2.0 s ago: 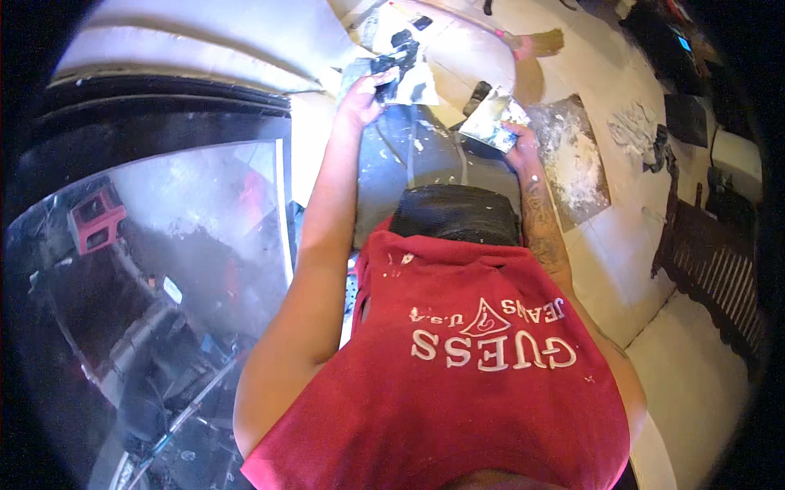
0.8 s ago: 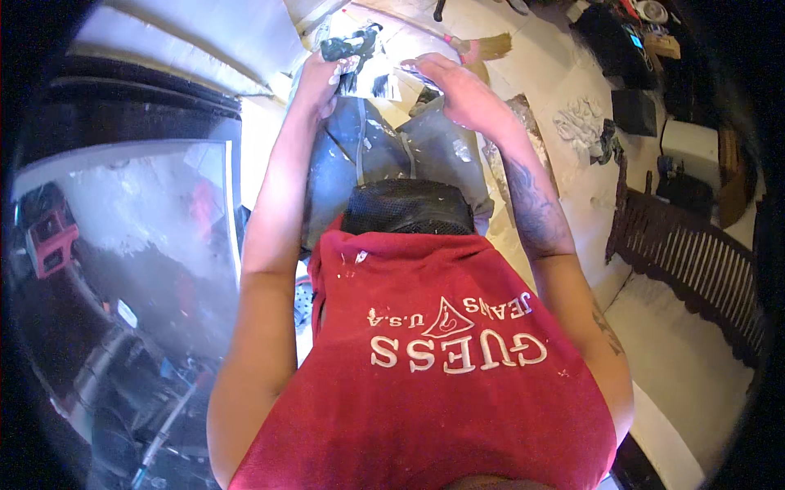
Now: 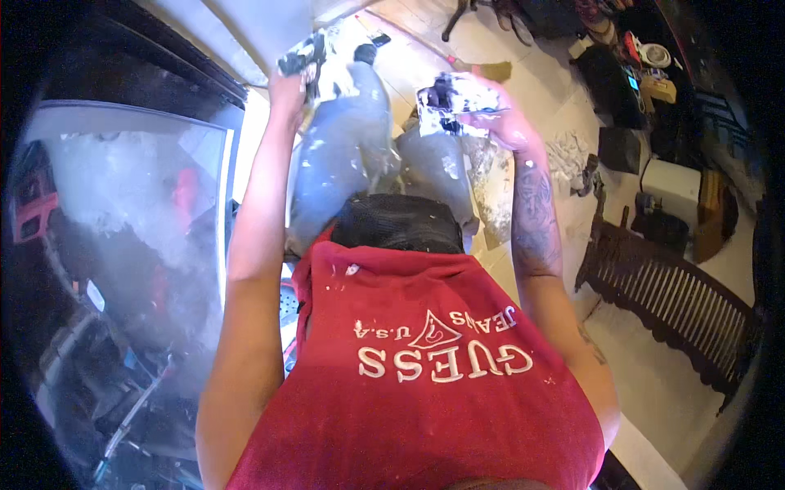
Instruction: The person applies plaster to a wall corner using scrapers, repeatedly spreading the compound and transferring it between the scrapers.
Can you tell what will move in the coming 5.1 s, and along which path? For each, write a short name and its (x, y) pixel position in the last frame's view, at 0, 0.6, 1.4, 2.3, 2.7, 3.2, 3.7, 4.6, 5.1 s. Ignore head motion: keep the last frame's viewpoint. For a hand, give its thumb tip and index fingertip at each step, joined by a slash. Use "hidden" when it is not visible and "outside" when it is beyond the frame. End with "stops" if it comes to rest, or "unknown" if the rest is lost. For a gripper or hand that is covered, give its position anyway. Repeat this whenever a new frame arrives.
wide metal scraper with dark handle: (321, 64) (264, 177) (247, 212) (262, 158) (248, 187) (243, 206) (242, 217) (323, 71) (409, 80)
flat rectangular plaster-covered scraper: (456, 105) (466, 55) (515, 96) (449, 39) (282, 103) (274, 108) (265, 105) (457, 69) (475, 115)
left hand: (311, 71)/(312, 60) (251, 172)/(261, 156) (256, 184)/(251, 183) (260, 152)/(265, 162) (250, 171)/(255, 175) (246, 186)/(247, 195) (246, 190)/(247, 204) (302, 62)/(312, 61) (395, 65)/(404, 51)
right hand: (463, 122)/(448, 84) (483, 65)/(477, 36) (519, 105)/(525, 73) (466, 31)/(457, 25) (304, 93)/(300, 94) (275, 116)/(281, 102) (271, 108)/(272, 93) (458, 78)/(470, 49) (479, 138)/(477, 89)

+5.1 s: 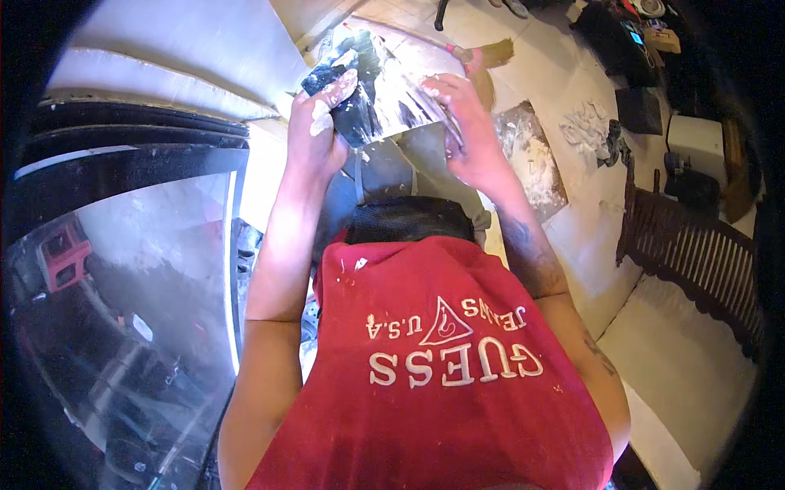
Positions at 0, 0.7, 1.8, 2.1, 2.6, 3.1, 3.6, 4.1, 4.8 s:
wide metal scraper with dark handle: (365, 93) (340, 89) (289, 221) (294, 216) (319, 257) (298, 212) (292, 207) (289, 224) (293, 198)
flat rectangular plaster-covered scraper: (439, 110) (423, 124) (287, 132) (293, 129) (287, 130) (308, 111) (283, 121) (273, 137) (308, 82)
left hand: (346, 84)/(354, 67) (326, 83)/(328, 71) (283, 197)/(289, 199) (281, 193)/(287, 195) (619, 288)/(618, 289) (284, 190)/(289, 192) (283, 186)/(290, 191) (276, 203)/(282, 209) (287, 182)/(295, 184)
right hand: (453, 132)/(430, 84) (458, 141)/(412, 118) (293, 126)/(292, 128) (293, 124)/(293, 126) (293, 126)/(293, 121) (308, 97)/(310, 98) (292, 123)/(291, 121) (281, 140)/(280, 130) (310, 80)/(308, 83)

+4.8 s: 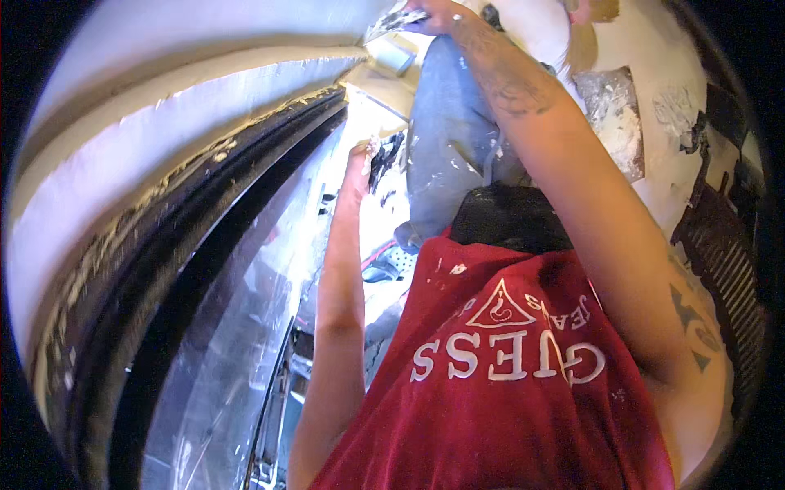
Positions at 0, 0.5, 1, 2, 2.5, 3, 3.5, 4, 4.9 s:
wide metal scraper with dark handle: (385, 159) (374, 101) (505, 69) (436, 60) (492, 17) (590, 7) hidden hidden hidden
flat rectangular plaster-covered scraper: (392, 22) (606, 111) (590, 100) (577, 84) (584, 88) (615, 177) hidden hidden (678, 179)
left hand: (377, 142)/(386, 144) (342, 84)/(364, 71) (476, 51)/(481, 36) (422, 50)/(435, 38) (490, 3)/(501, 15) outside unknown
right hand: (397, 21)/(391, 22) (618, 132)/(618, 89) (571, 123)/(588, 76) (562, 94)/(570, 76) (574, 87)/(577, 69) (622, 168)/(624, 149) (716, 189)/(717, 167) (711, 198)/(715, 182) (680, 172)/(674, 168)

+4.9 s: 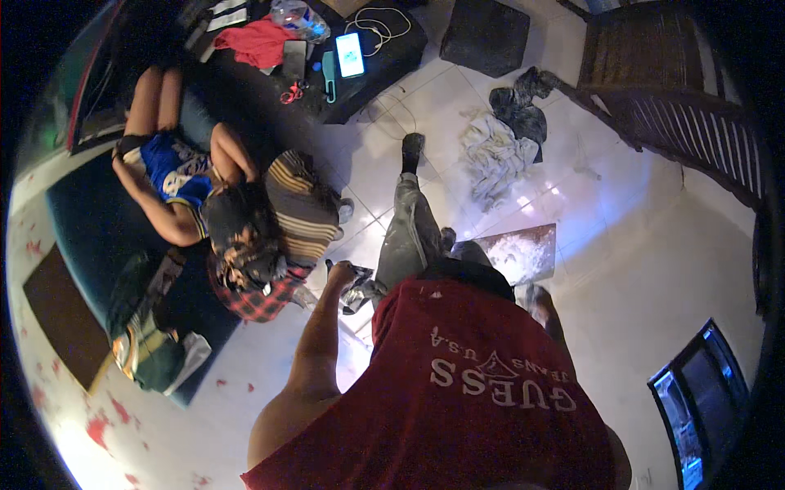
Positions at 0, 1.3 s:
wide metal scraper with dark handle: (356, 289) (359, 196)
flat rectangular plaster-covered scraper: (529, 301) (520, 226)
left hand: (354, 273)/(351, 269) (361, 189)/(353, 180)
right hand: (528, 289)/(528, 280) (518, 219)/(516, 214)

